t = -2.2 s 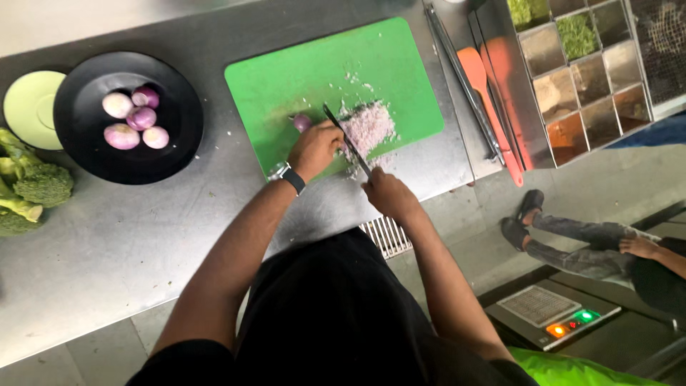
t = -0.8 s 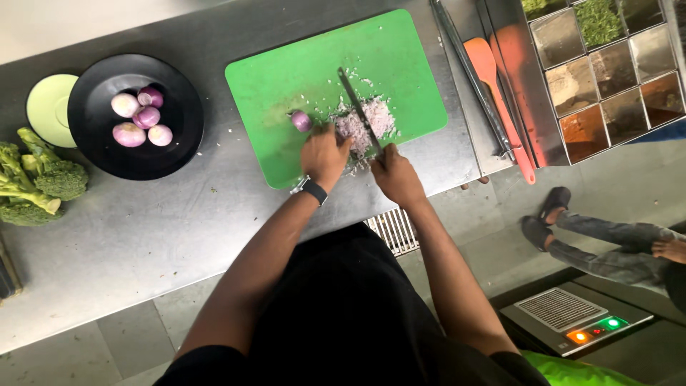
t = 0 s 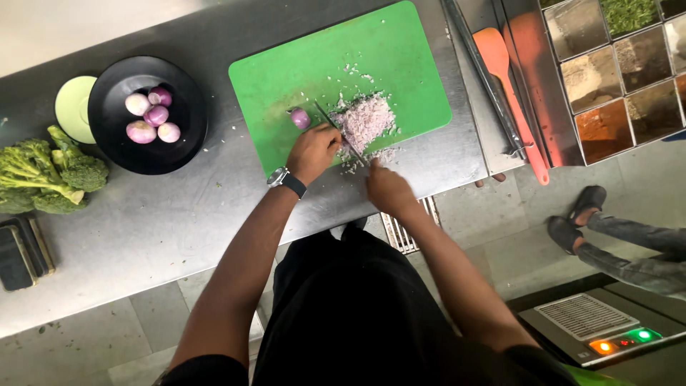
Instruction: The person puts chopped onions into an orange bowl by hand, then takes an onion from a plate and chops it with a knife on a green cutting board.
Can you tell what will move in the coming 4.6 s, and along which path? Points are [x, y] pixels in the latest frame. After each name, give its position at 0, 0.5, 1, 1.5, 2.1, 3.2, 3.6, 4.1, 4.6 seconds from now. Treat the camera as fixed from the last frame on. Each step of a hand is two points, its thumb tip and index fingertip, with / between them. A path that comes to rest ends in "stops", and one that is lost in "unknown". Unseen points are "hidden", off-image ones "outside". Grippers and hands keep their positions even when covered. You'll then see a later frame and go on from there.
kitchen knife: [346, 140] [351, 142] [340, 135] [338, 139] [351, 137] [341, 126] [342, 141] [344, 128] [350, 139]
peeled red onion half: [300, 118] [300, 118] [300, 118] [300, 118] [300, 118] [298, 118] [281, 130] [338, 135] [340, 137]
left hand: [337, 144]/[337, 142] [336, 147]/[338, 145] [333, 147]/[333, 148] [332, 147]/[333, 146] [329, 144]/[336, 139] [306, 126]/[300, 106] [289, 138]/[280, 119] [339, 144]/[334, 132] [335, 142]/[335, 133]
right hand: [366, 176]/[376, 167] [369, 183]/[382, 171] [354, 181]/[369, 170] [349, 183]/[362, 174] [368, 179]/[380, 165] [357, 167]/[367, 159] [361, 178]/[370, 178] [361, 166]/[371, 157] [370, 175]/[379, 166]

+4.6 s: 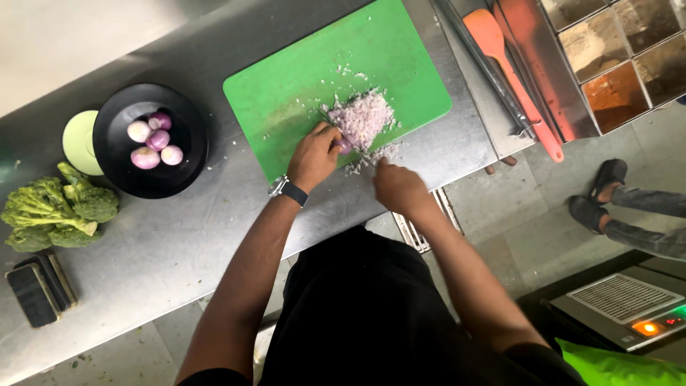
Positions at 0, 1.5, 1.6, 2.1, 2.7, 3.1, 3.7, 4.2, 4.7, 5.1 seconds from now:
kitchen knife: [355, 144] [339, 136] [347, 141] [340, 139] [342, 139] [337, 136] [346, 141] [347, 142] [335, 134] [334, 130]
peeled red onion half: [342, 144] [339, 147] [340, 146] [339, 146] [338, 145] [337, 146] [341, 150] [340, 148] [337, 149] [328, 149]
right hand: [379, 178]/[387, 167] [366, 173]/[375, 160] [372, 176]/[383, 166] [364, 174]/[374, 169] [366, 175]/[375, 165] [361, 176]/[369, 169] [365, 175]/[376, 168] [369, 177]/[381, 166] [358, 170]/[368, 164] [361, 163]/[372, 155]

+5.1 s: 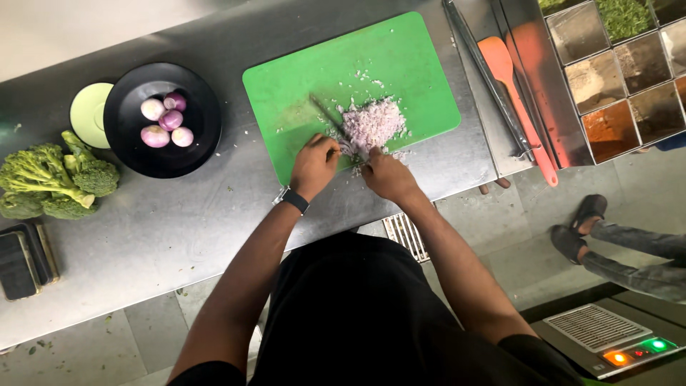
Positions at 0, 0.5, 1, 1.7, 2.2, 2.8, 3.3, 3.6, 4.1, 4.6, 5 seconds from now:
kitchen knife: [342, 133] [372, 129] [365, 143] [352, 141] [355, 148] [349, 144] [346, 147] [344, 145] [323, 121] [366, 117] [380, 126]
left hand: [337, 153]/[336, 149] [344, 156]/[357, 141] [347, 153]/[344, 140] [344, 147]/[342, 145] [342, 147]/[341, 146] [339, 148]/[338, 150] [338, 151]/[338, 152] [339, 152]/[338, 153] [329, 164]/[330, 150] [411, 328]/[399, 279] [389, 276]/[397, 248]
right hand: [364, 168]/[375, 162] [385, 172]/[396, 170] [383, 180]/[394, 176] [373, 176]/[382, 164] [377, 184]/[389, 170] [371, 180]/[382, 169] [365, 181]/[376, 174] [361, 181]/[374, 173] [361, 187]/[369, 180] [388, 151]/[397, 145] [388, 159]/[403, 152]

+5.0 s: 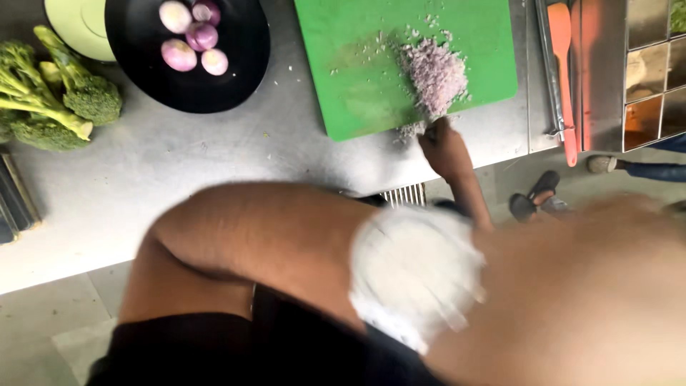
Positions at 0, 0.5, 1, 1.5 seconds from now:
kitchen knife: [418, 94] [369, 91] [402, 79] [417, 87]
dark purple peeled onion: [206, 12] [206, 12] [206, 12] [224, 1]
left hand: [530, 290]/[541, 262] [271, 104]/[272, 101] [197, 24]/outside [243, 18]/outside
right hand: [419, 133]/[435, 128] [380, 140]/[391, 144] [403, 123]/[409, 123] [415, 134]/[424, 137]

